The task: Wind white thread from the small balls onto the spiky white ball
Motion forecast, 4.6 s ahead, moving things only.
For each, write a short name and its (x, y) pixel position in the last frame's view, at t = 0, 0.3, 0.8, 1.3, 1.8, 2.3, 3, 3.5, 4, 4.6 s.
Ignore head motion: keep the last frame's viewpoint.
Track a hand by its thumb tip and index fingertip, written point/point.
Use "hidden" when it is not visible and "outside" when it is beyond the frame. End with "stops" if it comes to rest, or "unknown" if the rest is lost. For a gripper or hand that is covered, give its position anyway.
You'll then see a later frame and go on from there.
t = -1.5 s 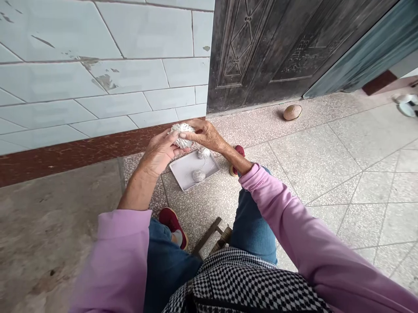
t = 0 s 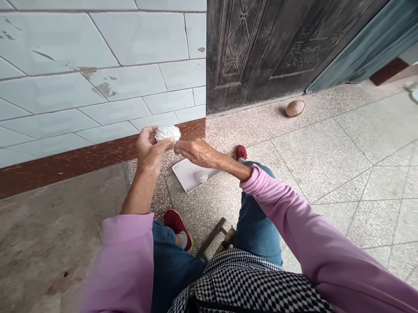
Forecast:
spiky white thread ball: (168, 135) (183, 143) (169, 134) (187, 143) (168, 135) (191, 144) (173, 133) (172, 136) (179, 139) (169, 135)
left hand: (176, 137)/(157, 130) (188, 143)/(181, 136) (175, 139)/(162, 128) (189, 145)/(187, 136) (178, 140)/(158, 129) (190, 144)/(190, 139) (177, 138)/(161, 128) (177, 140)/(165, 131) (183, 140)/(180, 137) (174, 135)/(167, 132)
right hand: (171, 153)/(177, 157) (184, 127)/(190, 135) (178, 153)/(186, 158) (178, 119)/(196, 133) (173, 154)/(182, 160) (180, 120)/(199, 133) (179, 140)/(186, 146) (174, 144)/(188, 148) (175, 146)/(185, 147) (176, 142)/(180, 145)

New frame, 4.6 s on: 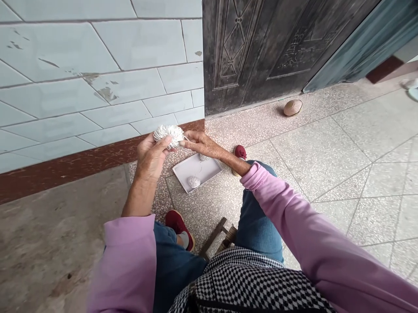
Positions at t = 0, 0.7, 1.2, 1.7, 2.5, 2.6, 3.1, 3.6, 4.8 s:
spiky white thread ball: (168, 136) (183, 148) (168, 138) (178, 137) (188, 144) (186, 143) (174, 136) (184, 142) (185, 146)
left hand: (173, 136)/(167, 133) (185, 152)/(181, 142) (178, 142)/(158, 134) (177, 142)/(171, 131) (190, 151)/(184, 138) (187, 150)/(181, 136) (176, 138)/(167, 131) (191, 147)/(179, 136) (186, 152)/(181, 137)
right hand: (176, 143)/(180, 145) (175, 131)/(189, 141) (172, 154)/(184, 159) unknown

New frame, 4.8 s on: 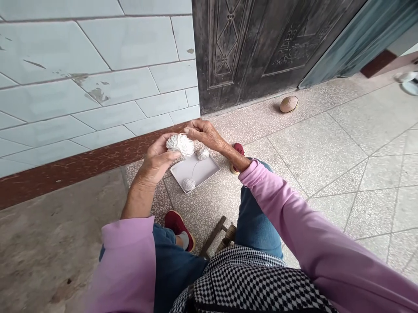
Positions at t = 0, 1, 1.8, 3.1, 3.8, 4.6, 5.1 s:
spiky white thread ball: (180, 145) (180, 145) hidden (183, 150) (159, 138) (162, 135) (174, 145)
small white thread ball: (189, 184) (189, 184) (194, 177) (196, 166) stops
right hand: (172, 128)/(191, 135) (166, 130)/(191, 134) (165, 136)/(181, 145) (169, 122)/(188, 136) (162, 157)/(175, 163) (172, 147)/(179, 153) (168, 131)/(184, 141)

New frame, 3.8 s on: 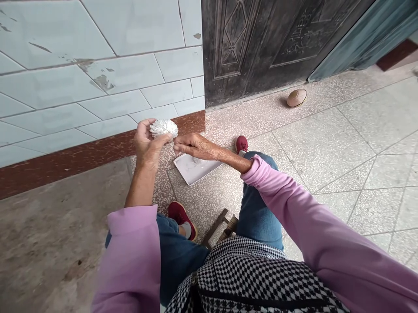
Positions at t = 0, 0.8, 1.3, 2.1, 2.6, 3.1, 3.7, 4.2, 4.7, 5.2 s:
spiky white thread ball: (164, 129) (167, 126) (179, 136) (168, 130) (187, 138) (167, 130) (186, 138) (166, 129) (187, 141) (166, 128)
small white thread ball: (199, 158) (198, 158) (198, 158) (198, 158) (198, 158) (198, 158) (198, 158) (198, 158) (193, 163) (185, 169)
left hand: (173, 133)/(154, 123) (172, 131)/(157, 124) (187, 143)/(176, 130) (176, 131)/(155, 126) (190, 146)/(181, 129) (175, 135)/(156, 127) (189, 148)/(178, 131) (172, 132)/(156, 127) (189, 147)/(178, 135) (172, 131)/(159, 125)
right hand: (167, 147)/(179, 154) (176, 139)/(183, 145) (173, 122)/(189, 132) (172, 145)/(182, 151) (176, 115)/(194, 126) (180, 142)/(187, 146) (179, 122)/(193, 130) (177, 141)/(185, 148) (177, 120)/(193, 131) (177, 137)/(185, 143)

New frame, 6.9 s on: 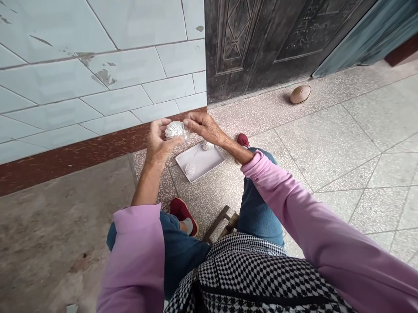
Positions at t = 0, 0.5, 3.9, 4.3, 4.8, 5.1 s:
spiky white thread ball: (176, 131) (177, 128) (178, 131) (170, 130) (183, 133) (165, 128)
small white thread ball: (190, 170) (190, 170) (190, 170) (190, 170) (190, 154) (185, 159)
left hand: (185, 133)/(166, 125) (178, 130)/(166, 124) (181, 132)/(169, 124) (182, 134)/(161, 126) (185, 138)/(175, 124) (173, 128)/(156, 121)
right hand: (169, 119)/(186, 130) (177, 123)/(187, 131) (180, 130)/(187, 136) (176, 140)/(186, 145) (171, 119)/(190, 127) (172, 142)/(184, 148)

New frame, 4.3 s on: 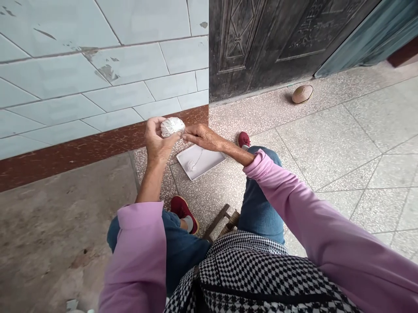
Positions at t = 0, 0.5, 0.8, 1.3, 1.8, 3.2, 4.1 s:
spiky white thread ball: (172, 127) (186, 130) (167, 125) (192, 134) (178, 126) (193, 138) (192, 135)
small white thread ball: (190, 166) (192, 151) (187, 157) (193, 153) (197, 149) (192, 161) (195, 159)
left hand: (184, 131)/(163, 123) (187, 135)/(178, 121) (175, 125)/(159, 118) (196, 141)/(191, 124) (182, 128)/(174, 122) (196, 140)/(192, 132) (194, 141)/(185, 128)
right hand: (178, 137)/(188, 142) (174, 116)/(192, 125) (174, 139)/(186, 145) (176, 117)/(195, 122) (182, 124)/(190, 130) (169, 117)/(196, 123) (177, 111)/(195, 122)

